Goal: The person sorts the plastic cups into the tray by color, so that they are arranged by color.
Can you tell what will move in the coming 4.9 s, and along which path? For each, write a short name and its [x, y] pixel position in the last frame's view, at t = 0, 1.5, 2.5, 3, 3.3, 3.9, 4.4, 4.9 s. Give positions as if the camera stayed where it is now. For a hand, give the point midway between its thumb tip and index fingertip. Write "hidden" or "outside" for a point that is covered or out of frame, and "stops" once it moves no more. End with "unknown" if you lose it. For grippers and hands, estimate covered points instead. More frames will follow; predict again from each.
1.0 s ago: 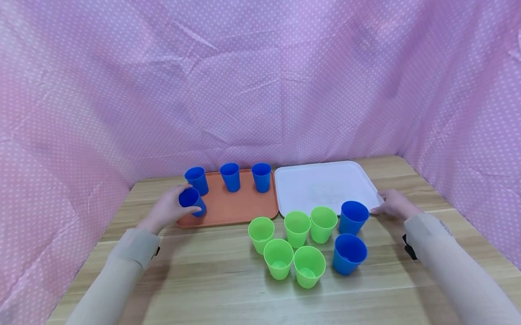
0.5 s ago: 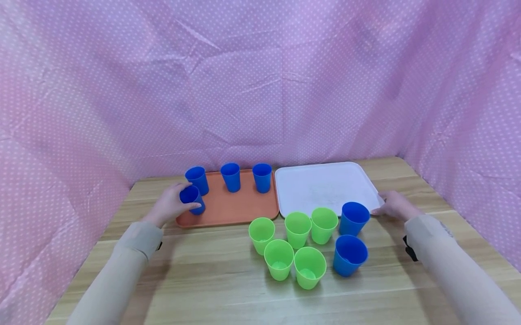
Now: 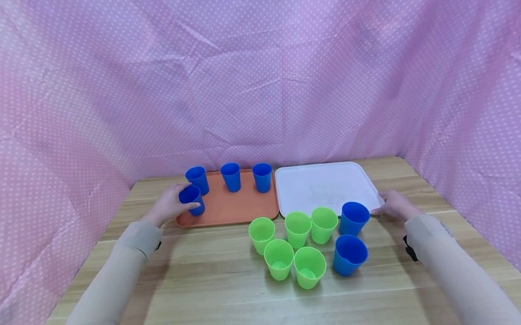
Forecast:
left hand: [190, 195] [199, 182] [328, 231] [367, 267] [365, 269] [359, 269] [356, 270] [361, 264]

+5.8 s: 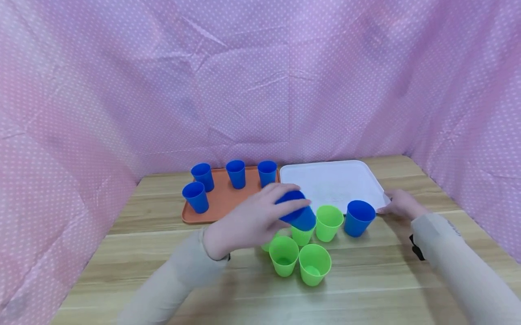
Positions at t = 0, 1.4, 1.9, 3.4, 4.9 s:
blue plastic cup: [296, 210] [235, 195] [235, 196] [233, 199] [230, 198]
left hand: [298, 216] [234, 193] [235, 191] [236, 193] [294, 180]

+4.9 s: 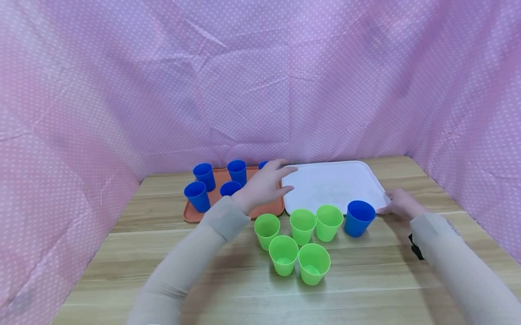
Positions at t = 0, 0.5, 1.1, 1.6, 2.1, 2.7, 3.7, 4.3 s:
blue plastic cup: [359, 218] [359, 218] [359, 218] [360, 221] [361, 222] [361, 228] [367, 209] [322, 184]
left hand: [294, 179] [334, 185] [372, 204] [371, 216] [370, 225] [373, 228] [372, 212] [324, 186]

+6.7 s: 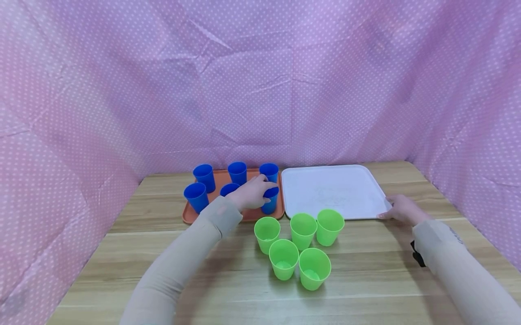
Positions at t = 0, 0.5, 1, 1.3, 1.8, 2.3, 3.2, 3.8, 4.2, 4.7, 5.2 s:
left hand: [273, 194] [272, 190] [225, 185] [187, 195] [178, 212] [180, 215] [180, 217] [181, 220] [181, 220] [180, 215] [180, 208]
right hand: [384, 212] [384, 212] [384, 212] [385, 212] [385, 212] [384, 210] [343, 197] [325, 223] [325, 228] [322, 225] [318, 219]

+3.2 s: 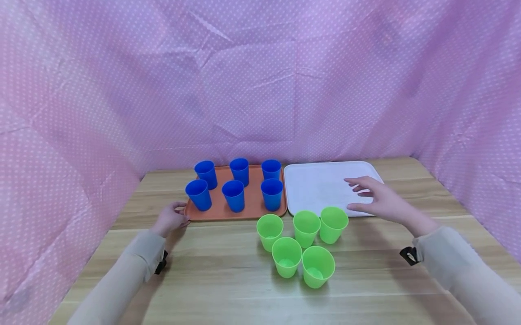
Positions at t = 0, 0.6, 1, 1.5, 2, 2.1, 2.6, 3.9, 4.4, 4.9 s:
green plastic cup: [333, 225] [333, 225] [333, 227] [331, 225] [331, 222] [331, 219] [323, 194] [306, 181] stops
right hand: [348, 195] [329, 222] [329, 226] [326, 224] [322, 217] [322, 216] [318, 192] [300, 176] stops

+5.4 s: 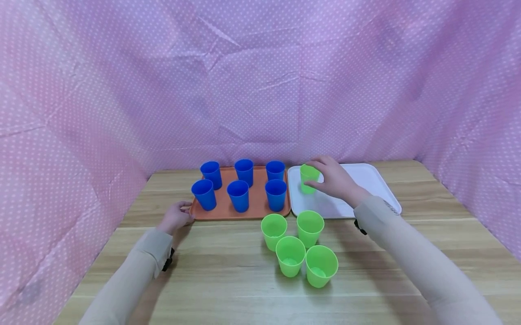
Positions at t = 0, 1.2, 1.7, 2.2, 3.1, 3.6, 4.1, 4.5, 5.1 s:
green plastic cup: [309, 228] [309, 228] [309, 228] [308, 229] [309, 230] [311, 228] [315, 224] [321, 221] [329, 211]
right hand: [305, 175] [298, 206] [294, 218] [295, 224] [302, 230] [302, 228] [306, 224] [312, 219] [323, 207]

